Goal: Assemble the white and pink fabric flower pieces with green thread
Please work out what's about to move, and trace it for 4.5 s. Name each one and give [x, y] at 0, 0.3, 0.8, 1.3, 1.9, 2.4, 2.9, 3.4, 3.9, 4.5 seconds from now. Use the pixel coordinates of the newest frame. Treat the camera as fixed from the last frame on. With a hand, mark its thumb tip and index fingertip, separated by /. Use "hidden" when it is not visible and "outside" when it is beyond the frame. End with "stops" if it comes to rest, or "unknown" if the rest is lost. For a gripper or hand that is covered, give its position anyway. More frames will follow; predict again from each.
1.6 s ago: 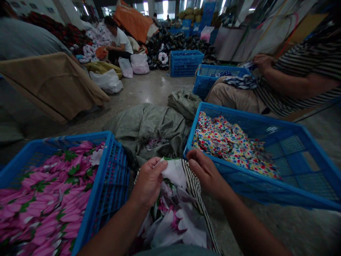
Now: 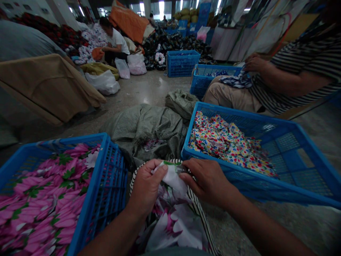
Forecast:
white and pink fabric flower piece: [173, 179] [173, 180] [176, 182] [178, 183] [178, 185] [179, 178] [181, 172] [181, 185] [170, 201] [171, 204]
small dark thread snips: [182, 169] [182, 168] [184, 167] [189, 166] [186, 171] [193, 162] [199, 155] [184, 163] hidden hidden
left hand: [168, 165]/[170, 165] [169, 166]/[171, 165] [171, 168]/[171, 173] [172, 168]/[170, 174] [174, 170]/[175, 172] [171, 165]/[169, 166] [165, 162]/[166, 162] [173, 181]/[180, 182] [178, 180]/[178, 181] [182, 180]/[181, 183]
right hand: [182, 175]/[183, 171] [181, 175]/[182, 171] [182, 174]/[183, 169] [189, 171]/[185, 168] [185, 175]/[184, 176] [195, 160]/[187, 158] [190, 156]/[190, 160] [177, 167]/[177, 171] [195, 173]/[183, 181] [190, 182]/[199, 194]

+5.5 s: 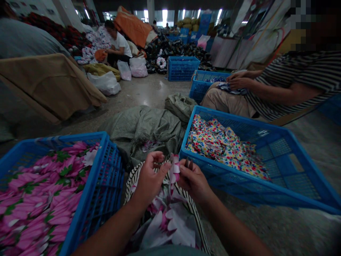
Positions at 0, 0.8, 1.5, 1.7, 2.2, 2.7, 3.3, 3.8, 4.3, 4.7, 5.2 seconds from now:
white and pink fabric flower piece: [174, 169] [170, 176] [170, 173] [172, 168] [66, 164] hidden hidden hidden hidden hidden hidden
white and pink fabric flower piece: hidden hidden hidden hidden hidden hidden [140, 193] [148, 190] [146, 196] [154, 185] [152, 190]
small dark thread snips: [189, 164] [187, 167] [187, 158] [185, 159] [180, 162] [184, 161] [176, 167] [168, 173] [157, 176] [174, 165] [173, 169]
left hand: [171, 163]/[166, 158] [170, 166]/[171, 169] [163, 157]/[164, 161] [159, 152]/[164, 154] [69, 157]/[66, 157] [144, 205]/[139, 206] [138, 199]/[134, 207] [145, 176]/[147, 177] [150, 180]/[149, 184] [147, 176]/[148, 172] [151, 174]/[149, 175]
right hand: [179, 166]/[179, 172] [176, 168]/[176, 176] [179, 159]/[180, 166] [178, 161]/[179, 171] [172, 163]/[172, 170] [174, 163]/[176, 169] [146, 192]/[144, 185] [158, 175]/[159, 177] [156, 175]/[153, 177] [160, 172]/[162, 173] [173, 163]/[163, 171]

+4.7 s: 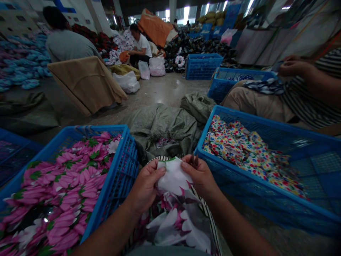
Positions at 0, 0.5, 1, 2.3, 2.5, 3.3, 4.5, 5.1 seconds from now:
white and pink fabric flower piece: [173, 177] [171, 181] [176, 187] [179, 172] [177, 176] [178, 172] [165, 172] hidden
small dark thread snips: [194, 161] [193, 165] hidden [189, 164] [188, 167] [185, 163] hidden hidden
left hand: [168, 167]/[168, 165] [172, 166]/[169, 168] [176, 168]/[176, 166] [179, 172]/[175, 180] [176, 169]/[175, 178] [177, 169]/[174, 172] [159, 155]/[171, 162] [127, 176]/[126, 172]
right hand: [180, 166]/[181, 168] [194, 159]/[182, 166] [189, 163]/[186, 174] [177, 163]/[180, 170] [176, 169]/[180, 170] [175, 169]/[175, 168] [176, 169]/[172, 178] [191, 156]/[192, 164]

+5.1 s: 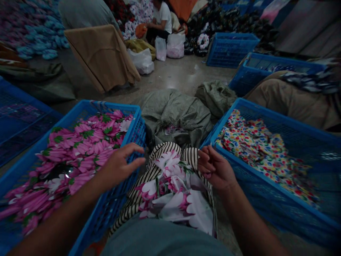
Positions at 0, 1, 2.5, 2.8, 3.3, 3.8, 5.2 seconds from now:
white and pink fabric flower piece: hidden [195, 169] [197, 173] [198, 176] [198, 170] [197, 169] [197, 172]
small dark thread snips: hidden [223, 164] [205, 161] [204, 163] [218, 159] [233, 155] hidden
left hand: [140, 154]/[139, 150] [200, 157]/[199, 159] [197, 159]/[201, 163] [199, 161]/[205, 168] [196, 160]/[200, 166] [195, 156]/[197, 162] [198, 162]/[202, 168]
right hand: [208, 146]/[208, 155] [212, 164]/[212, 168] [204, 166]/[201, 164] [204, 166]/[201, 171] [207, 168]/[209, 164] [219, 150]/[218, 155] [211, 166]/[205, 165]

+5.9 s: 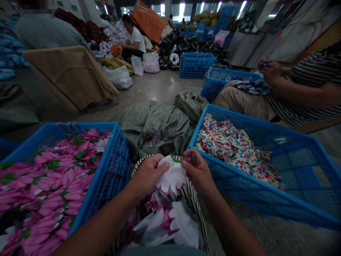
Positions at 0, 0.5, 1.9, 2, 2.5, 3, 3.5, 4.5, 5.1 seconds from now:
white and pink fabric flower piece: [172, 175] [172, 179] [168, 169] [169, 168] [170, 168] [175, 169] [172, 173] [168, 174] hidden
small dark thread snips: [192, 159] [190, 161] hidden hidden [186, 163] hidden hidden hidden hidden
left hand: [172, 164]/[169, 167] [176, 170]/[174, 167] [168, 157]/[168, 159] [168, 155]/[168, 158] [166, 156]/[167, 159] [181, 176]/[170, 159] [168, 173]/[172, 165] [164, 158]/[168, 159] [104, 193]/[104, 190]
right hand: [181, 163]/[184, 157] [177, 162]/[179, 164] [190, 163]/[185, 159] [182, 169]/[178, 164] [177, 164]/[175, 163] [169, 167]/[172, 163] [170, 170]/[175, 169] [174, 161]/[174, 172] [196, 160]/[196, 169]

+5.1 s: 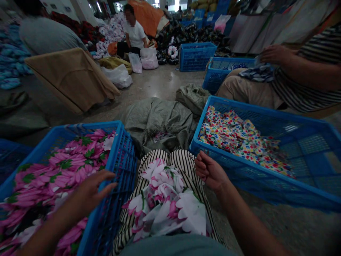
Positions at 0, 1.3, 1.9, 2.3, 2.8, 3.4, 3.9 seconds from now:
white and pink fabric flower piece: hidden [174, 177] [179, 183] [182, 185] [180, 177] [168, 164] [174, 180]
left hand: [114, 187]/[114, 184] [174, 163]/[177, 163] [178, 167]/[179, 174] [178, 170]/[182, 171] [177, 163]/[177, 168] [169, 159]/[167, 158] [176, 172]/[174, 168]
right hand: [200, 152]/[201, 160] [182, 171]/[179, 163] [186, 170]/[182, 161] [187, 172]/[181, 166] [189, 162]/[186, 160] [192, 159]/[182, 155] [190, 158]/[183, 154]

